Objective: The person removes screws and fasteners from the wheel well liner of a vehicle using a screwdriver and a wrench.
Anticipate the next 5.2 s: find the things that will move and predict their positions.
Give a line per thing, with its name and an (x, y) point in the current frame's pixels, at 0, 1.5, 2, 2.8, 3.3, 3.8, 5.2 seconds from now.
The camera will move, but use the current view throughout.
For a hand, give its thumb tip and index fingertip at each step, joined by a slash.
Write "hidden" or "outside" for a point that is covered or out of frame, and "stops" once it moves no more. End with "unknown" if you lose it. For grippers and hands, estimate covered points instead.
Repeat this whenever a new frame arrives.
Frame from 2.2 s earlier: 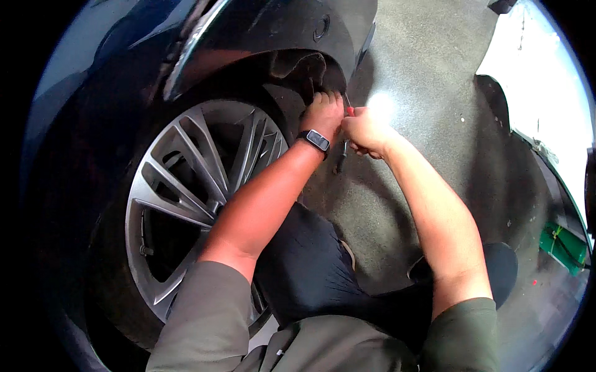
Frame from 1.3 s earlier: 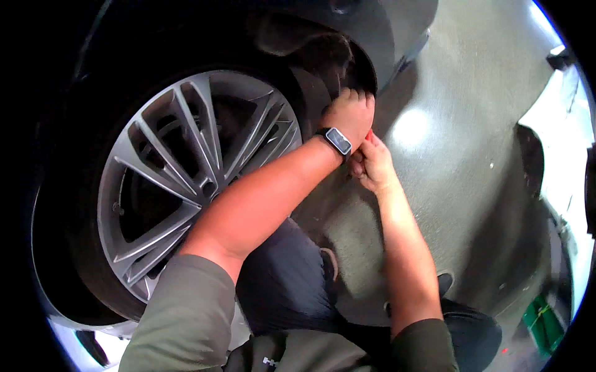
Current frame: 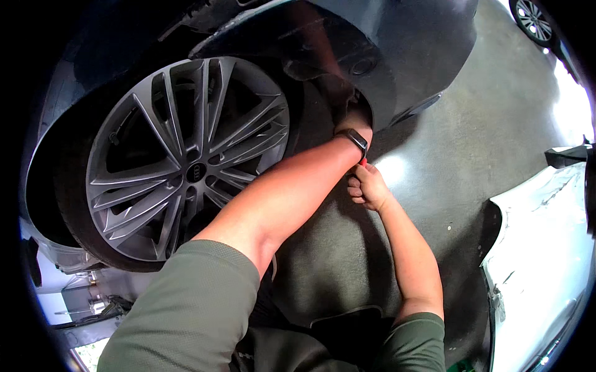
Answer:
red-handled pry tool: (363, 162) hidden hidden hidden hidden hidden (325, 169)
dark car bumper cover: (382, 51) (411, 51) (412, 56) (408, 54) (404, 50) (391, 51) (387, 56)
left hand: (359, 137)/(356, 126) (369, 139)/(360, 128) (367, 133)/(361, 123) (367, 134)/(357, 127) (365, 139)/(355, 132) (367, 140)/(354, 131) (350, 148)/(345, 134)
right hand: (352, 166)/(355, 171) (342, 155)/(332, 156) (335, 155)/(324, 160) (316, 149)/(321, 145) (320, 149)/(326, 146) (330, 157)/(331, 156) (331, 155)/(325, 165)

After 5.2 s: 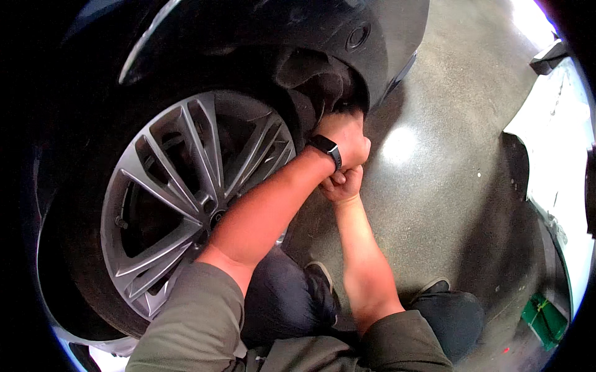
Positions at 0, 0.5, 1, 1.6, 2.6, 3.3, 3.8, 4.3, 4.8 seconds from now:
red-handled pry tool: (346, 166) (359, 171) (372, 177) (367, 147) (372, 137) (366, 127) (364, 125) (368, 146) (371, 162)
dark car bumper cover: (359, 33) (351, 36) (357, 47) (377, 48) (390, 61) (380, 52) (370, 35) (378, 61) (380, 55)
left hand: (362, 135)/(351, 124) (354, 141)/(353, 120) (348, 146)/(352, 122) (352, 148)/(356, 120) (355, 145)/(360, 120) (355, 141)/(359, 120) (349, 128)/(348, 123) (340, 144)/(346, 124) (353, 145)/(347, 126)
right hand: (347, 150)/(345, 163) (337, 156)/(333, 162) (362, 196)/(359, 191) (364, 157)/(352, 164) (372, 141)/(376, 155) (367, 133)/(355, 146) (365, 128)/(365, 132) (381, 119)/(381, 125) (379, 168)/(377, 177)

